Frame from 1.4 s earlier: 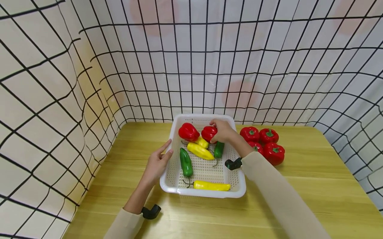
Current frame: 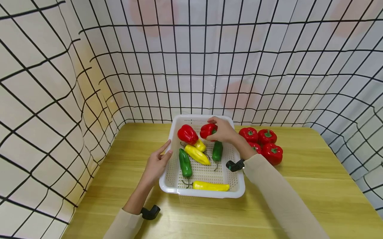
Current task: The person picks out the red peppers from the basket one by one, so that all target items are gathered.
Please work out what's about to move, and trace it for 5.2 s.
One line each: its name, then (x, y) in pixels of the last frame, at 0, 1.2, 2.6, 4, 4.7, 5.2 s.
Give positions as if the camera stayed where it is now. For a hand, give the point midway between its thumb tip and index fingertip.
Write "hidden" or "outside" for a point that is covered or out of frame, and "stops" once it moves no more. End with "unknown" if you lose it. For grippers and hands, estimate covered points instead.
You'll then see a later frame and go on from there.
red bell pepper: (208, 131) (225, 129) (265, 160) (259, 170) (261, 167) (261, 167)
right hand: (210, 130) (222, 127) (259, 157) (255, 168) (264, 157) (249, 142)

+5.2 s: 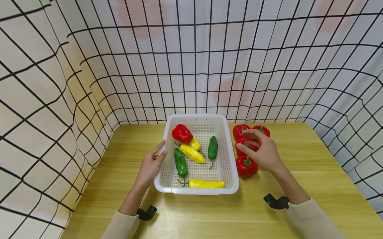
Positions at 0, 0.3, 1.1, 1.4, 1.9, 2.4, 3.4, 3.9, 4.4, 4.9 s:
red bell pepper: (183, 133) (183, 133) (183, 133) (183, 133) (183, 133) (181, 133) (184, 144) (185, 141) (182, 138) (193, 137)
right hand: (242, 139) (228, 132) (203, 122) (194, 122) (186, 125) (185, 127) (185, 140) (186, 138) (185, 135) (196, 135)

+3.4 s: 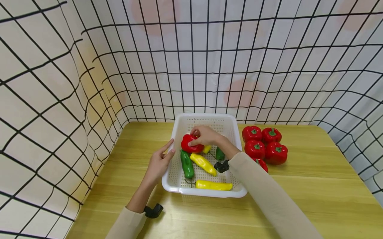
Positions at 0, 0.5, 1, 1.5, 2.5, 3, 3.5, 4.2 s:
red bell pepper: (191, 143) (193, 141) (190, 138) (202, 137) (232, 140) (257, 146) (276, 154) (281, 167)
right hand: (193, 140) (194, 138) (193, 134) (204, 135) (236, 138) (259, 144) (278, 153) (284, 166)

